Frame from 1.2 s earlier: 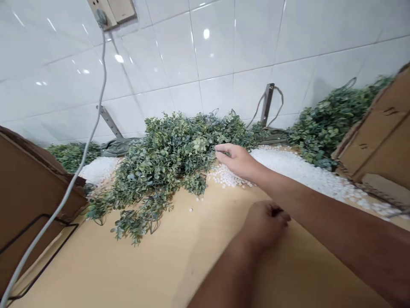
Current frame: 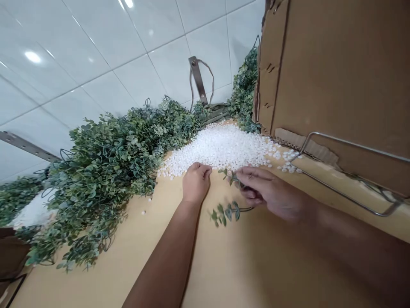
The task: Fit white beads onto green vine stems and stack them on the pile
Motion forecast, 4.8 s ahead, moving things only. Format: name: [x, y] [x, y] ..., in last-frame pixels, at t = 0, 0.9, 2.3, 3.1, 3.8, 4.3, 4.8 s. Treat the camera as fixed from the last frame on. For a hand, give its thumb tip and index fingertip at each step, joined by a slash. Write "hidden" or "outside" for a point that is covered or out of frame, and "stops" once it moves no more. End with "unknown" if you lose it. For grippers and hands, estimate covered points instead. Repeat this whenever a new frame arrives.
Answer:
green vine sprig: [229, 198] [230, 203] [231, 199] [230, 199] [231, 200] [239, 185] [241, 188]
white bead: hidden [217, 185] [223, 188] hidden hidden hidden [248, 182]
left hand: [208, 171]/[213, 169] [222, 186]/[219, 181] [229, 190]/[227, 185] [230, 188]/[227, 185] [233, 191]/[232, 187] [231, 196]/[228, 182] [226, 190]/[223, 178]
right hand: [232, 178]/[240, 185] [223, 189]/[235, 192] [229, 188]/[231, 195] [229, 188]/[234, 195] [227, 191]/[231, 197] [241, 162]/[249, 169] [237, 172]/[242, 180]

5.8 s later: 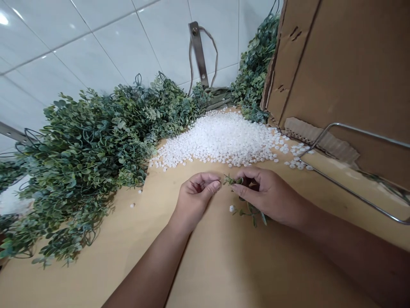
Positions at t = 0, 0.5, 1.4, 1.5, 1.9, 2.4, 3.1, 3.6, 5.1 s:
green vine sprig: [246, 198] [246, 198] [238, 215] [240, 213] [243, 207] [243, 210] [244, 210] [242, 213] [236, 215]
white bead: [232, 209] [236, 195] [229, 210] [230, 209] [234, 203] [245, 221] [250, 224] [240, 228] [231, 243]
white bead: hidden hidden hidden hidden [225, 182] [226, 181] [228, 182] hidden [217, 207]
left hand: [228, 184]/[222, 180] [230, 188]/[227, 190] [187, 167]/[191, 167] [199, 170]/[200, 167] [231, 182]/[227, 178] [231, 183]/[227, 176] [233, 185]/[229, 179] [239, 187]/[233, 183] [185, 167]/[188, 163]
right hand: [232, 188]/[235, 192] [228, 182]/[233, 185] [221, 195]/[232, 205] [223, 194]/[233, 203] [229, 187]/[236, 195] [230, 186]/[236, 197] [231, 188]/[239, 195] [229, 188]/[235, 196] [231, 184]/[236, 194]

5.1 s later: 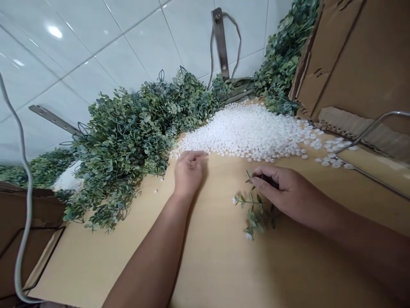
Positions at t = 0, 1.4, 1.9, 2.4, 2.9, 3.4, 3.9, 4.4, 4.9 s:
green vine sprig: [256, 210] [254, 200] [254, 204] [254, 206] stops
white bead: [249, 235] [241, 221] [241, 225] [240, 228] [240, 229] stops
left hand: [203, 160]/[206, 156] [241, 167]/[237, 165] [252, 175]/[248, 168] [252, 177]/[248, 170] [254, 176]/[249, 170] [256, 176]/[251, 171] [253, 175]/[250, 170] [254, 175]/[251, 170] [256, 179]/[251, 174]

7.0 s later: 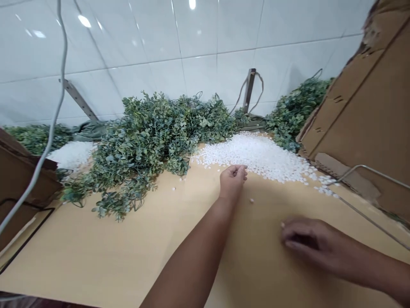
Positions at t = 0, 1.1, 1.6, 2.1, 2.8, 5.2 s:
green vine sprig with looped stem: hidden hidden hidden hidden [280, 161] [293, 186]
branched green vine sprig: hidden hidden hidden hidden [259, 175] [311, 246]
right hand: [275, 229]/[277, 236] [185, 162]/[187, 159] [186, 164]/[185, 162] [188, 144]/[187, 145] [266, 175]/[257, 162] [309, 189]/[283, 184]

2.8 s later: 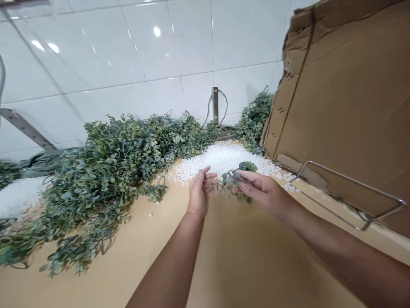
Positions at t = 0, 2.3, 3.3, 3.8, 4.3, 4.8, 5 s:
green vine sprig with looped stem: [246, 170] [264, 190] [272, 169] [269, 186] [262, 197] [256, 205] [259, 206]
branched green vine sprig: [232, 186] [287, 248] hidden hidden hidden hidden hidden
left hand: [203, 169]/[211, 168] [197, 181]/[198, 167] [175, 173]/[168, 167] [199, 186]/[199, 183] [218, 182]/[217, 186] [235, 196]/[236, 196] [237, 211]/[241, 209]
right hand: [235, 186]/[228, 173] [276, 191]/[256, 189] [273, 171]/[274, 171] [264, 181]/[264, 182] [250, 188]/[254, 195] [247, 192]/[250, 199] [248, 193]/[250, 196]

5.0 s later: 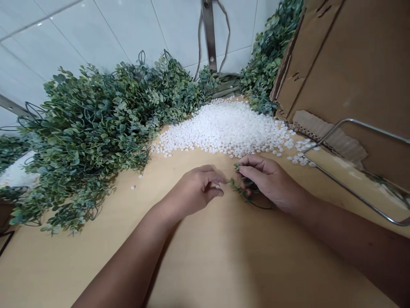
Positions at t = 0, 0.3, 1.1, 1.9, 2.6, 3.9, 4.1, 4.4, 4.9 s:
green vine sprig with looped stem: [246, 187] [245, 183] [235, 190] [243, 181] [236, 177] [222, 205] [223, 215] [227, 222] [231, 212]
left hand: [220, 189]/[226, 187] [216, 176]/[217, 178] [233, 171]/[227, 174] [232, 170]/[226, 171] [242, 174]/[231, 176] [223, 181]/[219, 184] [225, 194]/[223, 199] [225, 194]/[228, 200] [226, 188]/[229, 195]
right hand: [235, 169]/[237, 173] [232, 172]/[237, 176] [229, 181]/[236, 170] [234, 175]/[237, 175] [239, 176]/[231, 178] [240, 183]/[258, 195] [231, 204]/[252, 213] [238, 209]/[243, 215] [229, 197]/[236, 200]

